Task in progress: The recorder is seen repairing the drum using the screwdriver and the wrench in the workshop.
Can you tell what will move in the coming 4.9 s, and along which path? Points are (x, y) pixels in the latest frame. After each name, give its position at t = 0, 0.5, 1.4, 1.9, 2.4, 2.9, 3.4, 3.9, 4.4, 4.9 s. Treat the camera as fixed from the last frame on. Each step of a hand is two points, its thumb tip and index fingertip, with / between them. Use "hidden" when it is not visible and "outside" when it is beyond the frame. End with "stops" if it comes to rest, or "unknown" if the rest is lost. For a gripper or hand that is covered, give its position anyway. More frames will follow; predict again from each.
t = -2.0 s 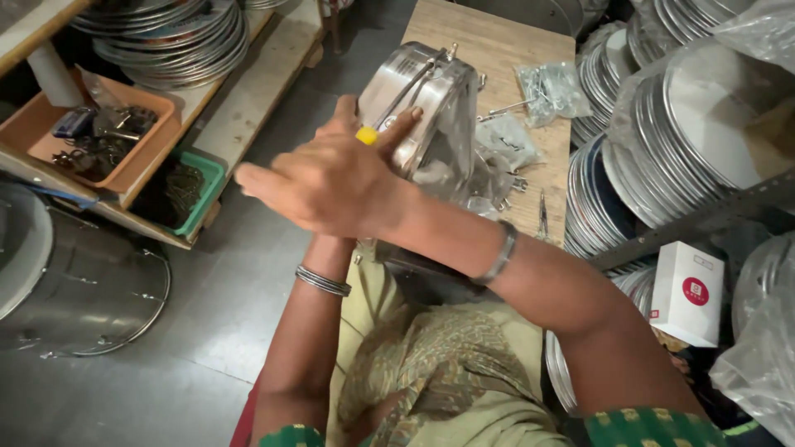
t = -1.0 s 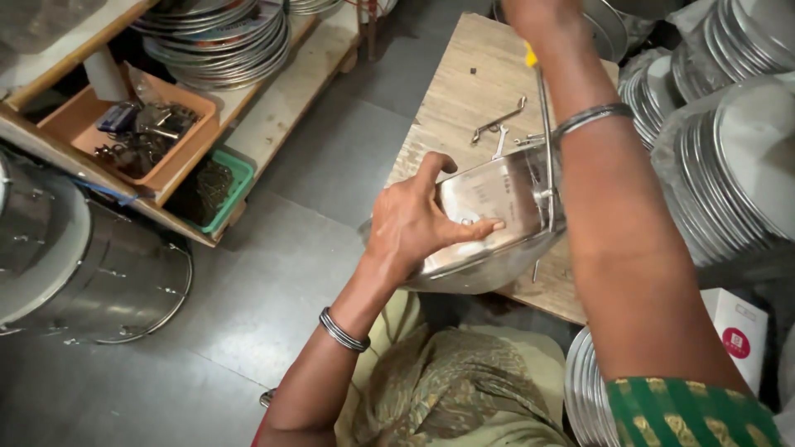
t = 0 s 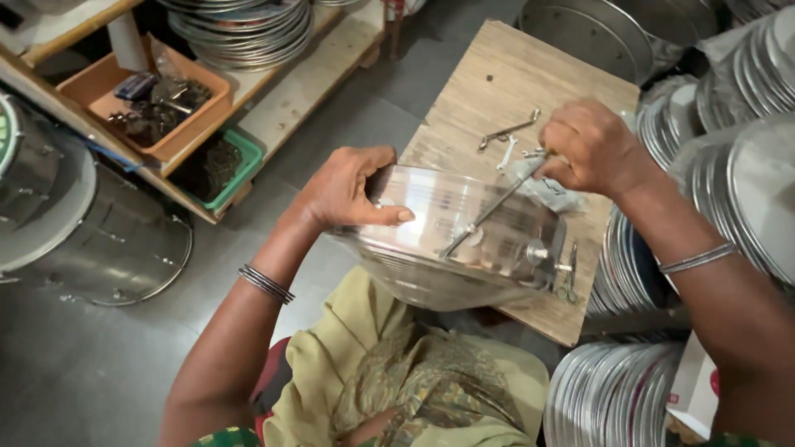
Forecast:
shiny steel drum shell: (450, 233) (454, 224) (460, 213) (477, 233) (462, 166) (463, 167) (439, 172) (431, 184) (429, 190) (433, 193)
yellow-handled screwdriver: (515, 186) (513, 177) (551, 105) (550, 135) (550, 168) (513, 199) (595, 183) (534, 251) (520, 247) (524, 253)
left hand: (409, 214)/(375, 183) (408, 199)/(371, 178) (430, 215)/(393, 181) (452, 243)/(413, 209) (473, 154)/(438, 136) (459, 182)/(452, 185) (426, 113)/(411, 134) (406, 121)/(395, 137) (408, 138)/(392, 152) (415, 143)/(402, 154)
right hand: (528, 172)/(546, 138) (528, 172)/(559, 146) (552, 71)/(568, 64) unknown

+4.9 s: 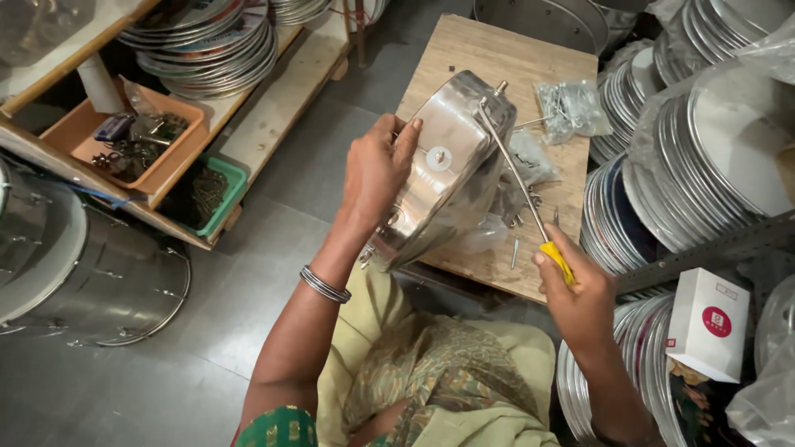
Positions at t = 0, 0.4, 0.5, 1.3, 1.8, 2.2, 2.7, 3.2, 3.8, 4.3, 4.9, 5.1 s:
shiny steel drum shell: (441, 168) (443, 170) (445, 171) (454, 164) (448, 216) (458, 206) (446, 163) (469, 170) (460, 221) (458, 215) (468, 194) (467, 190)
yellow-handled screwdriver: (534, 211) (533, 203) (533, 201) (481, 201) (362, 97) (494, 126) (570, 142) (505, 221) (384, 55) (524, 114) (530, 110) (524, 117)
left hand: (418, 123)/(406, 137) (420, 126)/(408, 136) (424, 128)/(411, 139) (429, 126)/(413, 138) (450, 165)/(438, 163) (442, 185)/(413, 190) (410, 119)/(375, 118) (450, 122)/(418, 127) (459, 175)/(430, 184) (438, 179)/(405, 198) (441, 186)/(409, 169) (449, 191)/(415, 140)
right hand: (538, 257)/(548, 224) (541, 252)/(550, 220) (542, 252)/(551, 219) (446, 283)/(457, 252) (353, 126)/(364, 88) unknown

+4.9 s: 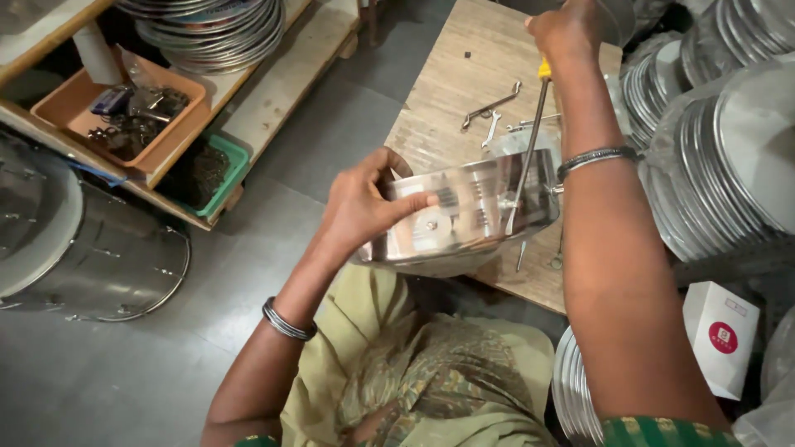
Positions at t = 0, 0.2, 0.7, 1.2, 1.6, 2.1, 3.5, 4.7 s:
shiny steel drum shell: (462, 211) (461, 207) (465, 185) (470, 189) (468, 183) (465, 179) (468, 158) (457, 169)
yellow-handled screwdriver: (538, 114) (532, 121) (521, 125) (533, 138) (533, 152) (546, 182) (562, 195) (510, 229)
left hand: (433, 201)/(402, 180) (441, 208)/(409, 149) (458, 228)/(451, 114) (431, 233)/(439, 120) (432, 224)/(441, 108) (436, 218)/(441, 102) (466, 118)/(420, 116) (473, 141)/(419, 109)
right hand: (531, 22)/(560, 17) (521, 40)/(543, 27) (531, 39)/(528, 47) (543, 132)/(556, 99) (545, 136)/(561, 127) (570, 182)/(583, 181) (580, 220)/(586, 239) (517, 232)/(485, 263)

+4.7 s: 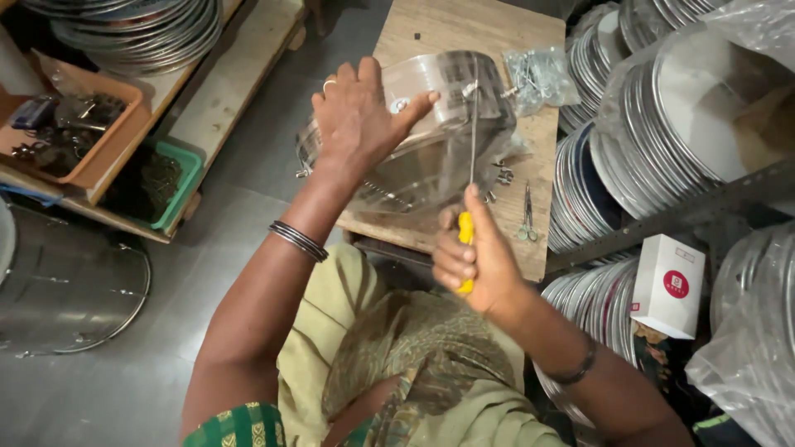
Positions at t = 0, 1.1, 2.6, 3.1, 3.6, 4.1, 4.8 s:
shiny steel drum shell: (416, 134) (432, 157) (423, 148) (424, 147) (417, 181) (431, 161) (440, 135)
yellow-handled screwdriver: (472, 186) (546, 208) (551, 184) (571, 186) (424, 61) (534, 11) (575, 132)
left hand: (428, 103)/(371, 77) (439, 115)/(395, 144) (460, 106)/(434, 57) (466, 114)/(423, 74) (470, 141)/(440, 86) (465, 173)/(434, 109) (485, 105)/(441, 63)
right hand: (479, 188)/(451, 222) (540, 253)/(537, 254) (571, 242)/(577, 212) (589, 239)/(596, 222) (407, 83)/(422, 26) outside (618, 153)/(614, 164)

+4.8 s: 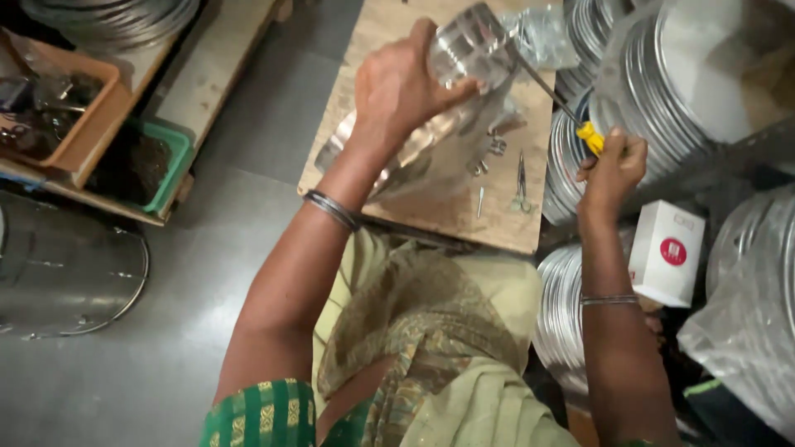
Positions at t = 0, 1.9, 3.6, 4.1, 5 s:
shiny steel drum shell: (429, 118) (427, 147) (393, 140) (393, 121) (400, 125)
yellow-handled screwdriver: (569, 112) (573, 37) hidden (499, 5) (518, 158)
left hand: (475, 86)/(429, 41) (433, 169)/(411, 101) (433, 122)/(383, 68) (419, 118)/(378, 54) (403, 95)/outside
right hand: (613, 133)/(609, 144) outside unknown

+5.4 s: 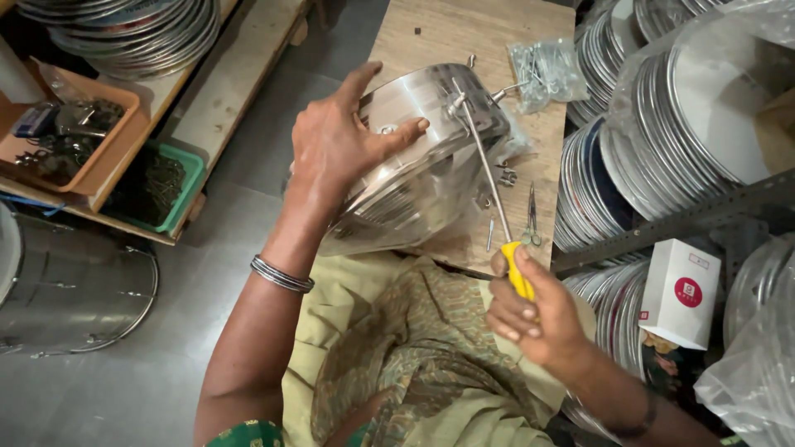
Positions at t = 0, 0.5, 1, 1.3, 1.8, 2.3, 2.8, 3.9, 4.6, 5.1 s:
shiny steel drum shell: (410, 159) (410, 168) (421, 173) (412, 158) (402, 160) (405, 163) (405, 163) (430, 168) (398, 129) (441, 175)
yellow-handled screwdriver: (497, 205) (478, 236) (506, 202) (510, 205) (562, 236) (507, 238) (510, 236) (494, 79) (490, 123) (407, 29)
left hand: (423, 131)/(375, 66) (429, 142)/(388, 97) (434, 175)/(389, 110) (430, 159)/(383, 91) (394, 134)/(389, 98) (398, 130)/(398, 104) (399, 126)/(399, 102) (429, 148)/(389, 141) (415, 92)/(363, 38) (475, 172)/(458, 119)
right hand: (520, 252)/(497, 277) (492, 273)/(463, 296) (528, 238)/(504, 261) (539, 261)/(511, 273) (579, 296)/(565, 283) (547, 312)/(544, 281) (548, 306)/(544, 277) (523, 144)/(531, 132) (513, 179)/(528, 145) (386, 45)/(426, 18)

